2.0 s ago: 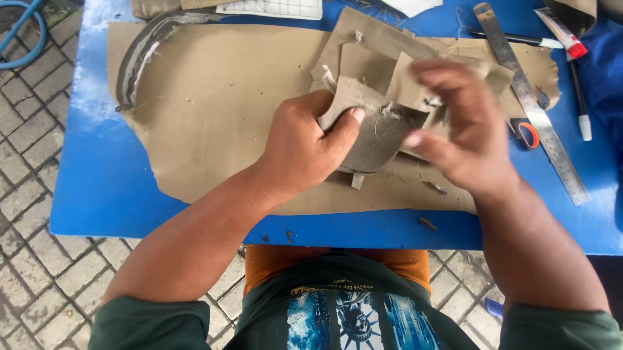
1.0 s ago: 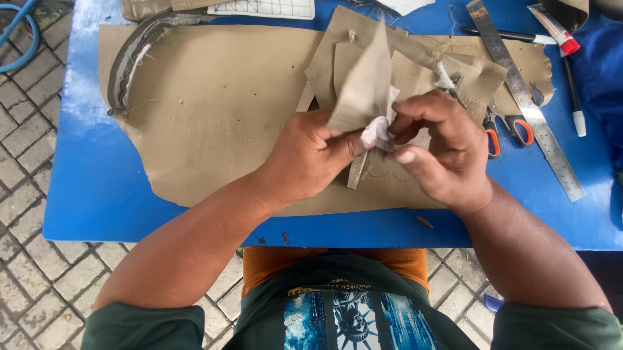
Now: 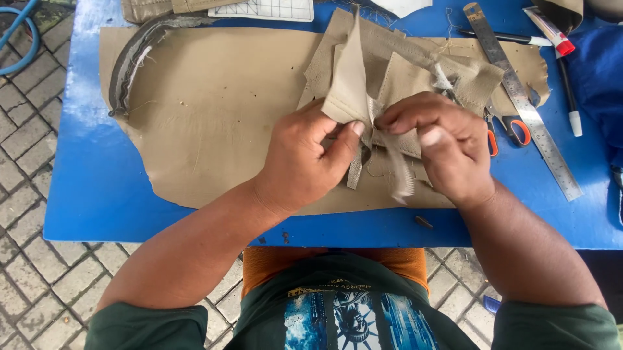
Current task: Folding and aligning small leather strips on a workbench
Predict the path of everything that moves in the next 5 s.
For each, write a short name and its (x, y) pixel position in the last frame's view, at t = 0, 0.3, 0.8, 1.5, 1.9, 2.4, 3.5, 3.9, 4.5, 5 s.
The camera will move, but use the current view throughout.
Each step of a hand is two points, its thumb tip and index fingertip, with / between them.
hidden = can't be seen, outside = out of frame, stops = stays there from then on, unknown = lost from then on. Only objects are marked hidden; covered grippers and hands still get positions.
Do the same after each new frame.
beige leather piece with zipper strip: (350, 89) (372, 93) (373, 89) (364, 93) (367, 94) (371, 92) (358, 97) (365, 86) (367, 102) (399, 98)
left hand: (355, 124)/(336, 142) (362, 133)/(353, 141) (361, 134)/(353, 137) (363, 135)/(358, 136) (360, 137)/(350, 143) (357, 138)/(352, 143) (353, 125)/(340, 142) (365, 128)/(367, 126) (358, 134)/(356, 137) (354, 142)/(358, 155)
right hand: (423, 127)/(394, 133) (382, 136)/(378, 133) (395, 119)/(392, 122) (407, 101)/(397, 113) (424, 99)/(420, 101) (393, 149)/(406, 129) (399, 124)/(389, 127) (382, 122)/(385, 121) (383, 129)/(382, 132) (411, 112)/(405, 120)

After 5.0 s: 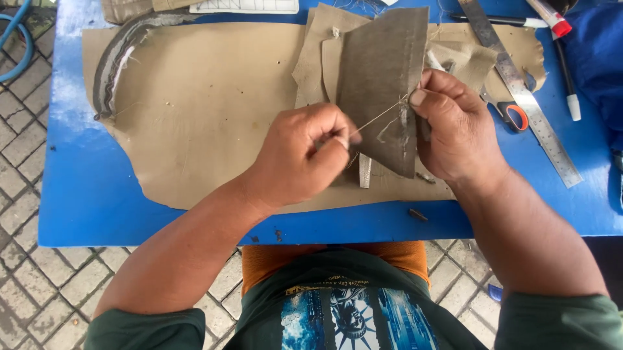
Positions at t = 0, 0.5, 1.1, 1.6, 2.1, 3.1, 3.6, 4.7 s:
beige leather piece with zipper strip: (386, 89) (355, 97) (365, 95) (379, 103) (355, 133) (348, 122) stops
left hand: (341, 138)/(346, 150) (352, 126)/(347, 131) (369, 133)/(359, 127) (343, 120)/(334, 136) (339, 132)/(330, 145) (344, 133)/(322, 156) (350, 139)/(332, 159) (329, 128)/(315, 150)
right hand: (400, 103)/(394, 112) (369, 120)/(375, 124) (379, 114)/(381, 122) (400, 105)/(398, 110) (372, 126)/(365, 125) (369, 132)/(365, 132) (390, 139)/(386, 138) (389, 121)/(400, 111)

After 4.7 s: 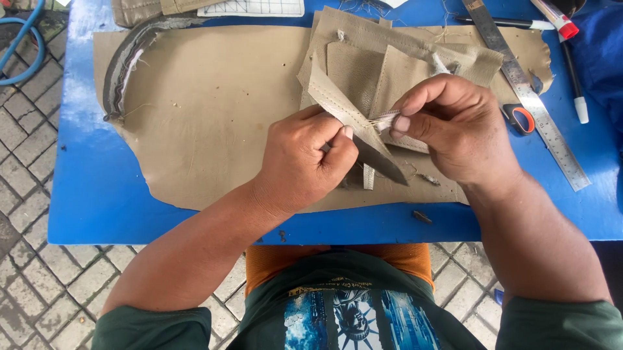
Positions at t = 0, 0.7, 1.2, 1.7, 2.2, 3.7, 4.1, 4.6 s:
beige leather piece with zipper strip: (356, 124) (361, 117) (355, 114) (351, 128) (362, 133) (357, 138) (365, 137) (361, 126)
left hand: (334, 129)/(320, 151) (373, 132)/(358, 141) (355, 106)/(353, 114) (346, 129)/(347, 131) (355, 120)/(335, 145) (349, 146)/(330, 153) (348, 139)/(342, 152) (352, 135)/(351, 144)
right hand: (394, 123)/(405, 113) (367, 135)/(371, 111) (351, 134)/(356, 103) (404, 102)/(376, 94) (382, 106)/(383, 110) (372, 119)/(364, 128) (410, 94)/(406, 98) (379, 125)/(373, 124)

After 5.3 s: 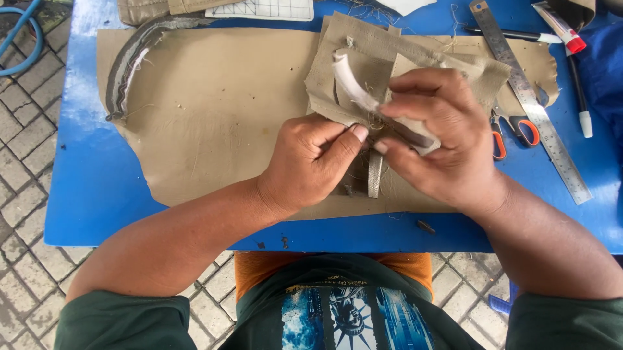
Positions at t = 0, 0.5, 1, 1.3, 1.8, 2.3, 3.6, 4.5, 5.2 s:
beige leather piece with zipper strip: (364, 122) (361, 117) (359, 115) (361, 118) (366, 153) (362, 132) (367, 133) (370, 134) (365, 129)
left hand: (362, 131)/(331, 159) (347, 107)/(325, 140) (351, 129)/(334, 144) (375, 143)/(345, 151) (359, 157)/(397, 152) (359, 138)/(329, 149) (353, 140)/(333, 152) (353, 130)/(326, 157) (354, 126)/(344, 157)
right hand: (377, 139)/(384, 108) (453, 159)/(438, 157) (384, 128)/(381, 117) (380, 128)/(370, 123) (403, 152)/(374, 126) (392, 138)/(399, 125) (387, 113)/(386, 115) (405, 116)/(408, 128) (373, 189)/(388, 125)

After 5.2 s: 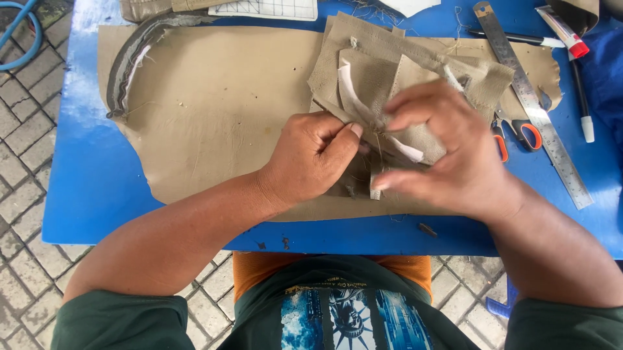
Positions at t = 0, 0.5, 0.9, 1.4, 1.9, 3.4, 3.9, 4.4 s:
beige leather piece with zipper strip: (368, 131) (371, 127) (376, 131) (380, 136) (383, 145) (359, 159) (349, 166) (384, 102)
left hand: (358, 128)/(346, 158) (383, 150)/(365, 120) (360, 135)/(357, 135) (378, 139)/(359, 137) (369, 145)/(361, 153) (357, 149)/(339, 151) (359, 150)/(345, 148) (335, 88)/(328, 75)
right hand: (376, 191)/(391, 128) (390, 124)/(387, 104) (384, 134)/(386, 109) (381, 130)/(394, 112) (386, 141)/(404, 121) (381, 130)/(386, 129) (401, 119)/(390, 114) (431, 87)/(439, 72)

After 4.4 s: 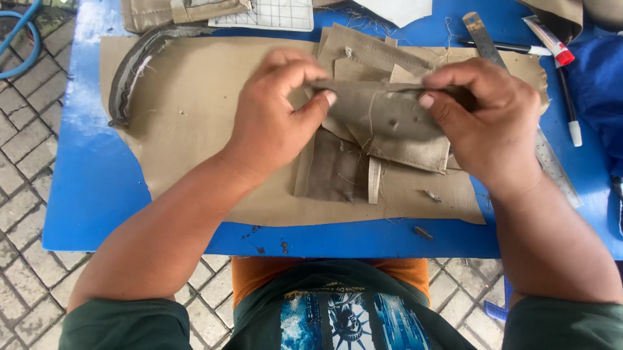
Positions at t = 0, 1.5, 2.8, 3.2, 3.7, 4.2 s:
beige leather piece with zipper strip: (378, 109) (376, 121) (376, 116) (376, 130) stops
left hand: (330, 96)/(323, 84) (350, 133)/(348, 136) (360, 134)/(357, 132) (358, 135)/(360, 144) (356, 130)/(342, 151) (373, 160)/(368, 148)
right hand: (422, 94)/(429, 80) (384, 122)/(380, 113) (354, 159)/(354, 158) (390, 129)/(377, 127) (367, 133)/(371, 134) (366, 131)/(374, 126)

